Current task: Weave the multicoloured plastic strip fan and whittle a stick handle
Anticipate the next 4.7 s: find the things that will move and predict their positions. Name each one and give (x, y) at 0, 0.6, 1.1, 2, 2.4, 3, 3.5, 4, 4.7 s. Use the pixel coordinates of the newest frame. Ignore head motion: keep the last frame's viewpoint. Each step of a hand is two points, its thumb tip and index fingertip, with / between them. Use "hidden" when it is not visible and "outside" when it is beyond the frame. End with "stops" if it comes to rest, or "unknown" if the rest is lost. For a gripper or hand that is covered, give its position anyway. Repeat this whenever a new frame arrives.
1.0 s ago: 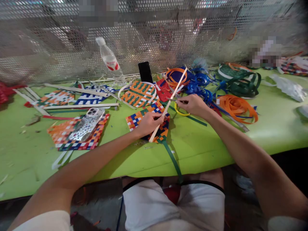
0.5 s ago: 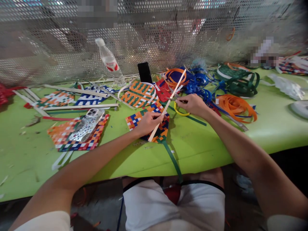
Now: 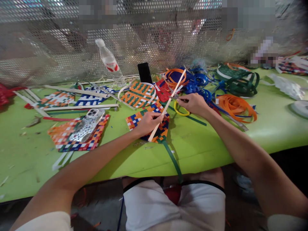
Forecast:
flat pale bamboo stick: (167, 105) (167, 106) (167, 105) (166, 103) (166, 98) stops
small dark-handled knife: (180, 100) (179, 101) (180, 100) (178, 97) (177, 94) (177, 96) (179, 95) (176, 95) (176, 97)
left hand: (165, 116)/(159, 125) (165, 117)/(158, 125) (164, 117)/(159, 124) (163, 112)/(161, 120) (162, 111)/(162, 115) (162, 113)/(158, 122) stops
right hand: (179, 101)/(179, 103) (177, 102)/(177, 105) (179, 100)/(178, 102) (179, 99)/(178, 96) (178, 96)/(177, 92) (177, 97)/(177, 103) (177, 95)/(178, 101) (178, 94)/(179, 104) (176, 96)/(178, 106)

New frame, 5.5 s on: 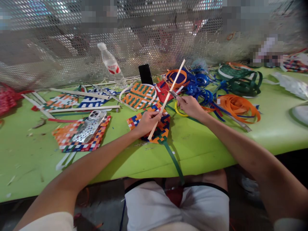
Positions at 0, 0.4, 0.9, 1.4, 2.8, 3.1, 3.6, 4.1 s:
right hand: (177, 97)/(180, 107) (177, 95)/(180, 105) (176, 96)/(179, 107) (177, 97)/(179, 106) (176, 97)/(176, 101) (176, 98)/(176, 102) (177, 96)/(177, 97) (180, 94)/(180, 101)

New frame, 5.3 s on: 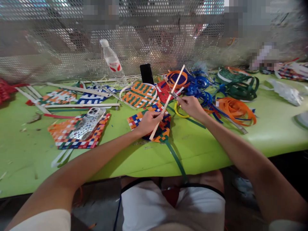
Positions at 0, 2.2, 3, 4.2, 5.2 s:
flat pale bamboo stick: (167, 102) (172, 77) (134, 144) (162, 204) outside
small dark-handled knife: (178, 98) (190, 81) (181, 184) (206, 190) (186, 176)
left hand: (164, 114)/(161, 123) (164, 113)/(169, 116) (154, 171)/(157, 155) (165, 208)/(168, 199) (175, 221)/(178, 211)
right hand: (177, 99)/(179, 107) (193, 84)/(189, 94) (171, 203)/(170, 187) (202, 197)/(194, 179) (188, 186)/(184, 174)

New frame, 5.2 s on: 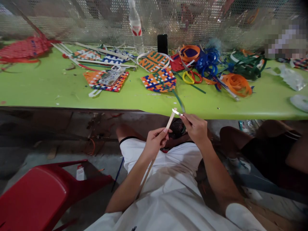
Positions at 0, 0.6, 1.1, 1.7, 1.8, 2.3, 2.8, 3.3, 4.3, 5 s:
flat pale bamboo stick: (155, 154) (154, 147) (156, 148) (156, 148) (156, 148) (153, 149) (152, 151) (153, 149) stops
small dark-handled knife: (181, 115) (177, 108) (174, 102) (173, 102) (173, 100) (175, 102) (174, 102) (173, 102) (173, 103) (175, 99)
left hand: (170, 129)/(172, 132) (167, 117)/(169, 120) (167, 115)/(167, 117) (167, 115)/(167, 117) (167, 115)/(167, 117) (165, 116)/(165, 118) (164, 116)/(165, 118) (164, 116)/(163, 118) (162, 117)/(162, 117) (165, 117)/(164, 119)
right hand: (182, 118)/(180, 116) (174, 108)/(174, 109) (172, 102)/(174, 106) (172, 102)/(175, 106) (171, 103)/(175, 106) (173, 102)/(175, 105) (172, 101)/(176, 106) (171, 103)/(176, 107) (171, 103)/(175, 107) (173, 99)/(178, 104)

